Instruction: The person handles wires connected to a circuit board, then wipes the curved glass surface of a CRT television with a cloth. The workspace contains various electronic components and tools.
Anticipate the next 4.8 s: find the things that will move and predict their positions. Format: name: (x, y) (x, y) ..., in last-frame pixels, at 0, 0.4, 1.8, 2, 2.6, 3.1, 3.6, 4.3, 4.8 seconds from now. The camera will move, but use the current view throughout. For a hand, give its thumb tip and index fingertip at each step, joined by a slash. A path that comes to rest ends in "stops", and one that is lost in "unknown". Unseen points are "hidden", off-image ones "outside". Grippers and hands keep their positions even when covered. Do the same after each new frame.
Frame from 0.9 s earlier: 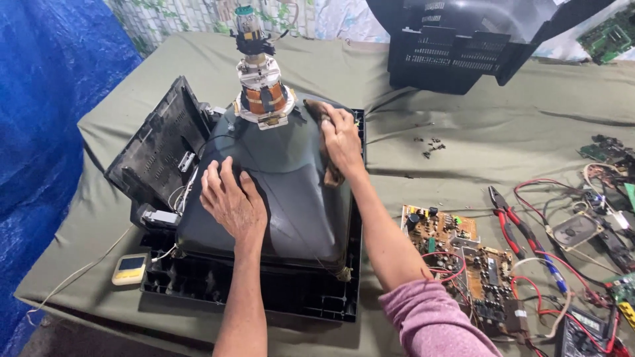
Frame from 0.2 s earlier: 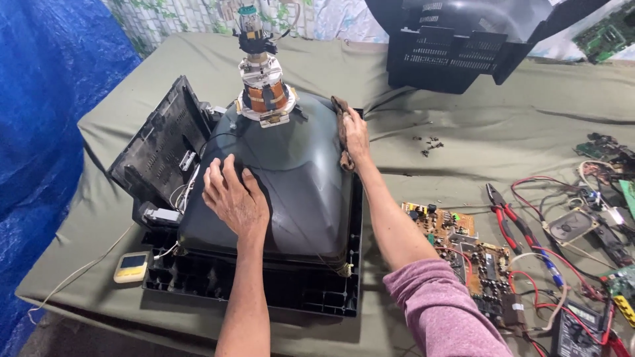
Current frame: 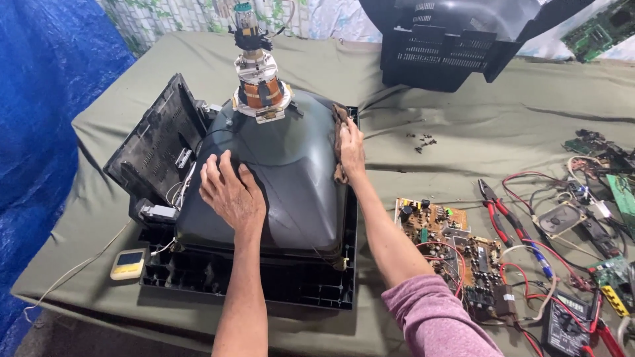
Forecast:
brown wiping cloth: (339, 142) (328, 161) (340, 141) (338, 158) (316, 155) (313, 164) (301, 152) (310, 180) (278, 157)
right hand: (345, 129)/(348, 119) (329, 150)/(334, 129) (346, 127)/(348, 118) (342, 148)/(347, 133) (313, 144)/(317, 122) (310, 161)/(318, 137) (293, 148)/(293, 122) (300, 187)/(303, 162) (262, 168)/(254, 145)

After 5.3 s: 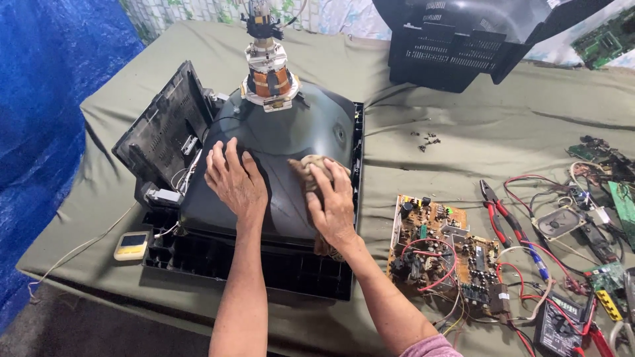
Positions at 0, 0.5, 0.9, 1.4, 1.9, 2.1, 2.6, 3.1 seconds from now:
brown wiping cloth: (317, 183) (298, 146) (319, 145) (324, 173) (323, 117) (335, 107) (348, 144) (302, 171)
right hand: (309, 191)/(311, 166) (280, 155)/(282, 129) (314, 138)/(318, 113) (320, 172)/(326, 150) (321, 99)/(321, 85) (328, 88)/(326, 78) (352, 133)/(358, 123) (285, 185)/(287, 157)

